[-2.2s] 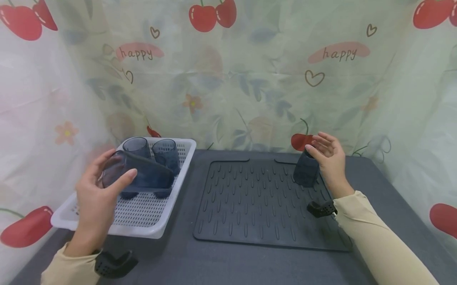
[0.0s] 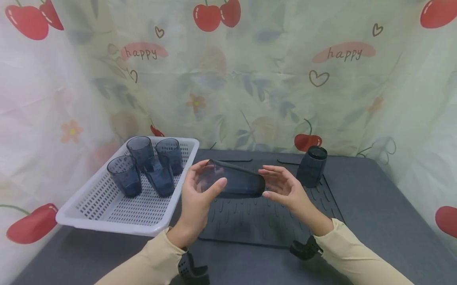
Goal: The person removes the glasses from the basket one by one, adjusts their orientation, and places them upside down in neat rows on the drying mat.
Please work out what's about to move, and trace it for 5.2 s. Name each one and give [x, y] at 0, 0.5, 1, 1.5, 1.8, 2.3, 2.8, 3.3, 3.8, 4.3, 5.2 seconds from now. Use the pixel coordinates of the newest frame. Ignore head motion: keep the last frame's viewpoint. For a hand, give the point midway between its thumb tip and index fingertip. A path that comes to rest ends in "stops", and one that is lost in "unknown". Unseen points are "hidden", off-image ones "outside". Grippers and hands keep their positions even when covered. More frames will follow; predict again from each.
translucent blue glass: [232, 180] [238, 182] [241, 183] [242, 184] [246, 185] [253, 193] [259, 200] [265, 195] [270, 181] [275, 166] [280, 150]
left hand: [217, 171] [224, 171] [226, 172] [228, 172] [231, 176] [244, 194] [245, 200] [242, 213] [238, 222] stops
right hand: [262, 179] [259, 182] [256, 185] [256, 187] [262, 184] [269, 175] [263, 180] [269, 176] [272, 164] [277, 149] [279, 135]

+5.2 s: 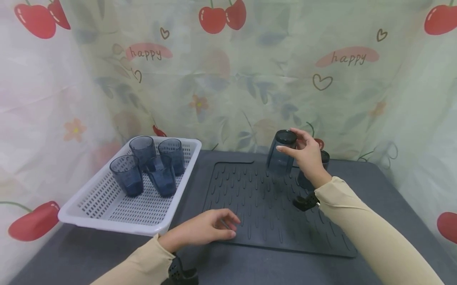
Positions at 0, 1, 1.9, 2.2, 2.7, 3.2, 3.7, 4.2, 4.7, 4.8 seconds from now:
translucent blue glass: [282, 153] [276, 166] stops
left hand: [237, 225] [237, 224] [239, 226] [239, 226] [240, 225] [240, 224] [240, 218] [228, 192] [196, 157] [191, 153]
right hand: [282, 137] [277, 152] [275, 154] stops

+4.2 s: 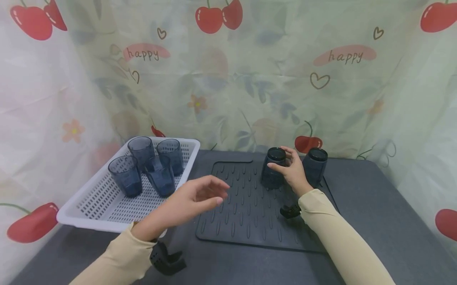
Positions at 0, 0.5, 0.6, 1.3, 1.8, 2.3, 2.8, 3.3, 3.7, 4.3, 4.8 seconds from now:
left hand: [226, 192] [193, 157] [189, 152] [155, 136] [135, 136] [128, 142] [130, 144] [133, 147] [135, 151] [136, 154] [135, 159]

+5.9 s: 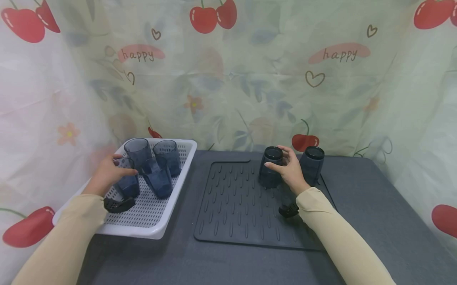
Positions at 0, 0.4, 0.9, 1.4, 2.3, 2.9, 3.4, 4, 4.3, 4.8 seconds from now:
translucent blue glass: [126, 178] [126, 178] [123, 181] [118, 183] [113, 179] [113, 169] [124, 162] [152, 166] [169, 171] [197, 179]
left hand: [132, 163] [131, 164] [131, 166] [126, 166] [123, 159] [117, 150] [121, 146] [141, 154] [158, 160] [183, 171]
right hand: [271, 154] [271, 154] [271, 154] [272, 151] [278, 145] [284, 142] [290, 141] [289, 143] [284, 145] [274, 153]

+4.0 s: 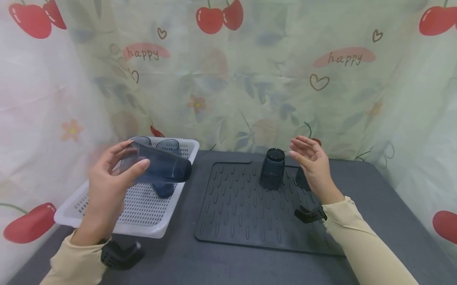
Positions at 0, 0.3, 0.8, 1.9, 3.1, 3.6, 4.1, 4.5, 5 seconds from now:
translucent blue glass: [156, 165] [173, 170] [200, 178] [231, 191] [237, 192] [240, 192] [246, 192] [252, 194] [258, 194]
left hand: [146, 152] [162, 158] [186, 170] [217, 181] [223, 181] [225, 180] [230, 186] [235, 194] [236, 198]
right hand: [292, 145] [288, 147] [277, 154] [253, 186] [250, 190] [253, 190] [260, 185] [266, 178] [270, 174]

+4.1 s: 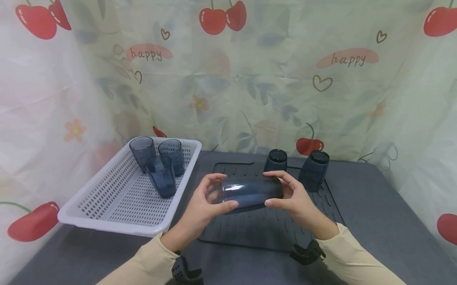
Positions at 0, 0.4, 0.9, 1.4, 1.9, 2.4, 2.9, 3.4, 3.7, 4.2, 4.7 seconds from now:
translucent blue glass: [248, 193] [254, 195] [260, 195] [264, 194] [265, 194] [262, 193] [256, 183] [248, 175] [245, 166] [243, 161] [243, 162]
left hand: [232, 187] [237, 194] [238, 199] [235, 218] [234, 240] [233, 249] stops
right hand: [262, 186] [268, 179] [273, 175] [274, 175] [274, 175] [269, 174] [258, 166] [247, 159] [244, 152] [241, 148] [241, 149]

